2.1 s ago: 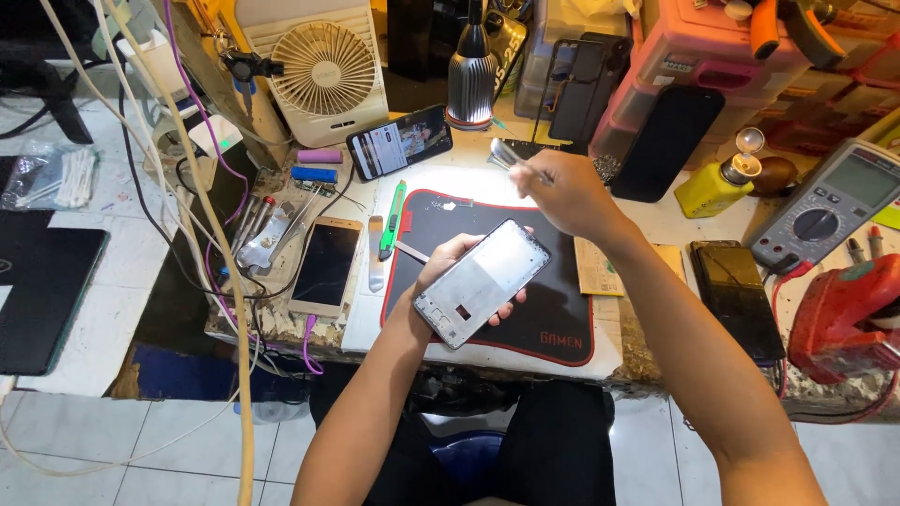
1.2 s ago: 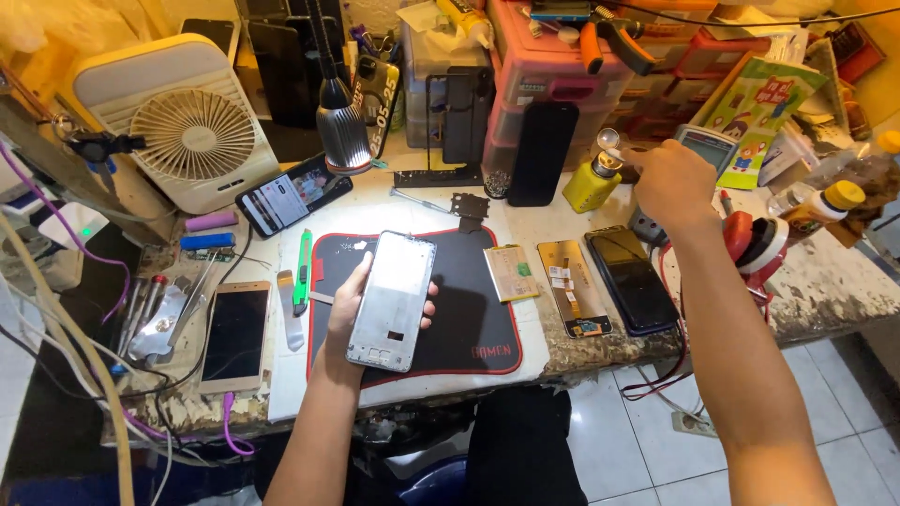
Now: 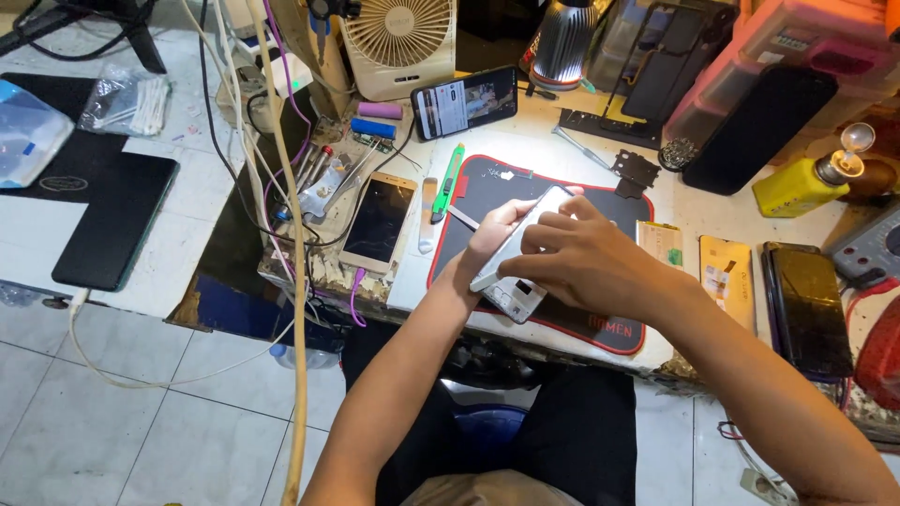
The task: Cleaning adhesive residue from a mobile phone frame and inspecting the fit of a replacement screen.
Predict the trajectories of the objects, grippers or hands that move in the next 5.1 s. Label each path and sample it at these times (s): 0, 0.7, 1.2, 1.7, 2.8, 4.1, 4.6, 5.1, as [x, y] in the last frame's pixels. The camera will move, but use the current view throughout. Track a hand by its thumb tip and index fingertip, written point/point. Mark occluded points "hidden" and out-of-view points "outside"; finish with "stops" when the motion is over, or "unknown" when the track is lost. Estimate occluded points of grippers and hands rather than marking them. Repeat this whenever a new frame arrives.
silver phone frame: [523, 256] [520, 275] [535, 270] [533, 265] [534, 268] [485, 325] [490, 327] [504, 293]
white toothbrush: [495, 277] [514, 247] [563, 216] [590, 188] [589, 208] [545, 233] [534, 247] [570, 181]
left hand: [534, 204]/[551, 212] [534, 192]/[581, 224] [521, 190]/[592, 232] [520, 181]/[593, 221] [530, 194]/[588, 221] [494, 265]/[542, 273] [497, 261]/[548, 284] [491, 231]/[531, 216]
right hand: [523, 280]/[506, 277] [538, 249]/[531, 251] [592, 215]/[582, 222] [617, 193]/[598, 190] [616, 213]/[595, 207] [560, 234]/[546, 231] [551, 248]/[535, 249] [601, 200]/[580, 183]

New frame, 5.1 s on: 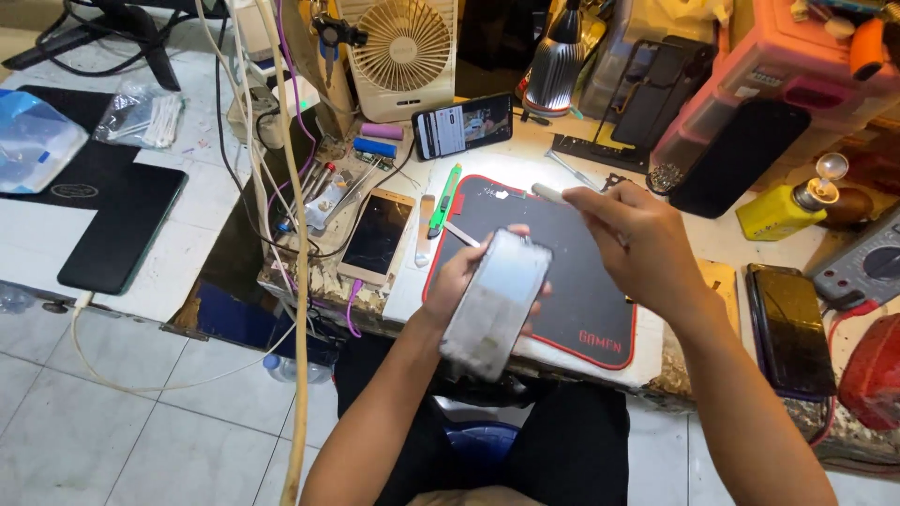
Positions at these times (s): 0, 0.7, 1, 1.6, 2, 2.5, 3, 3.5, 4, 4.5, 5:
silver phone frame: [496, 304] [488, 190] [477, 178] [466, 190] [472, 205] [473, 200] [484, 202] [492, 194] [474, 196] [520, 200] [485, 199]
white toothbrush: [560, 197] [493, 242] [490, 239] [497, 268] [536, 260] [544, 248] [541, 256] [525, 267] [527, 270] [514, 250] [557, 258]
left hand: [485, 243]/[523, 229] [445, 168]/[455, 121] [441, 162]/[440, 116] [406, 173]/[426, 134] [418, 169]/[438, 132] [417, 175]/[437, 136] [430, 182]/[450, 145] [448, 178]/[467, 135] [425, 175]/[441, 134] [470, 178]/[484, 141] [444, 168]/[455, 136]
right hand: [590, 215]/[570, 199] [526, 277]/[496, 242] [524, 272]/[495, 241] [538, 292]/[506, 270] [570, 292]/[544, 266] [572, 283]/[550, 250] [567, 288]/[548, 258] [555, 297]/[533, 270] [561, 294]/[534, 267] [541, 282]/[521, 253] [585, 292]/[565, 263]

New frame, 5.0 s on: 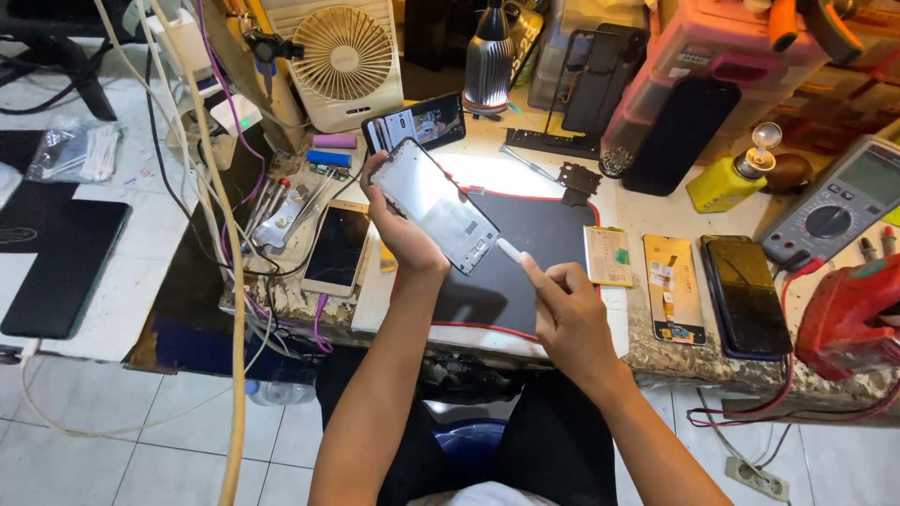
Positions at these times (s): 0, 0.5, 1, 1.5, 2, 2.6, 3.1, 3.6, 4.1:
silver phone frame: [435, 205] [452, 226] [462, 236] [480, 243] [457, 238] [494, 270] [488, 273] [489, 272] [495, 278]
white toothbrush: [515, 254] [541, 237] [515, 261] [515, 240] [516, 261] [510, 217] [506, 218] [524, 209] [522, 212]
left hand: [388, 179]/[398, 146] [399, 189]/[415, 157] [404, 203]/[421, 177] [426, 210]/[446, 185] [403, 198]/[424, 172] [455, 231]/[478, 206] [455, 226]/[480, 203] [451, 219]/[476, 205] [461, 222]/[489, 210]
right hand: [545, 285]/[522, 259] [564, 271]/[546, 243] [541, 299]/[520, 266] [538, 275]/[518, 244] [541, 299]/[521, 270] [533, 256]/[518, 224] [530, 255]/[513, 224] [544, 243]/[529, 215] [541, 251]/[531, 221]

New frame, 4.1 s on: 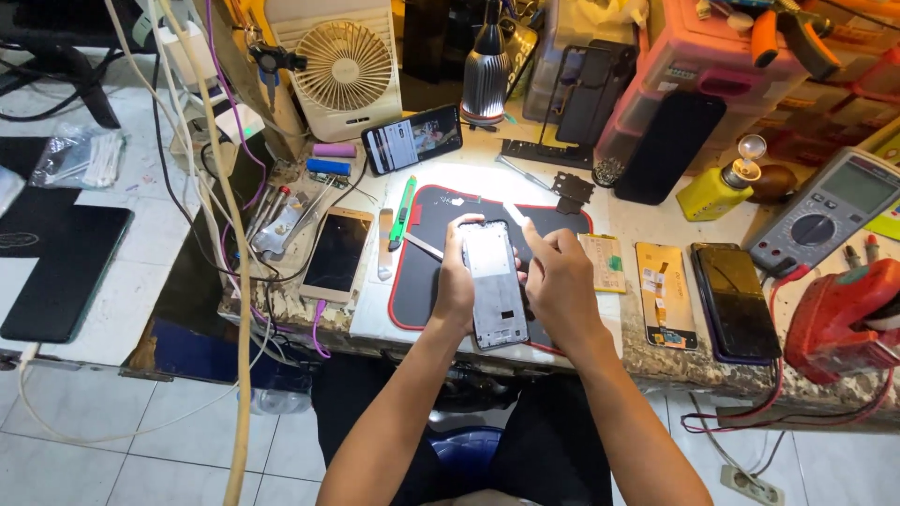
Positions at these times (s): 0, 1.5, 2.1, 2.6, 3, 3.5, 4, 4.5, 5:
silver phone frame: [492, 284] [424, 223] [448, 213] [443, 254] [400, 259] [399, 265] [410, 259] [421, 241] [459, 246]
white toothbrush: [519, 219] [541, 256] [551, 268] [620, 268] stops
left hand: [459, 228]/[486, 217] [361, 209]/[368, 175] [393, 177]/[416, 153] [456, 201]/[475, 210] [404, 197]/[424, 210] [403, 200]/[426, 212] [387, 199]/[439, 220] [413, 177]/[443, 188] [443, 185]/[460, 186]
right hand: [537, 257]/[528, 228] [570, 291]/[550, 259] [563, 288]/[552, 257] [510, 292]/[520, 255] [489, 279]/[510, 239] [432, 375]/[409, 337] [499, 307]/[483, 301] [442, 353]/[445, 305] [466, 376]/[460, 389]

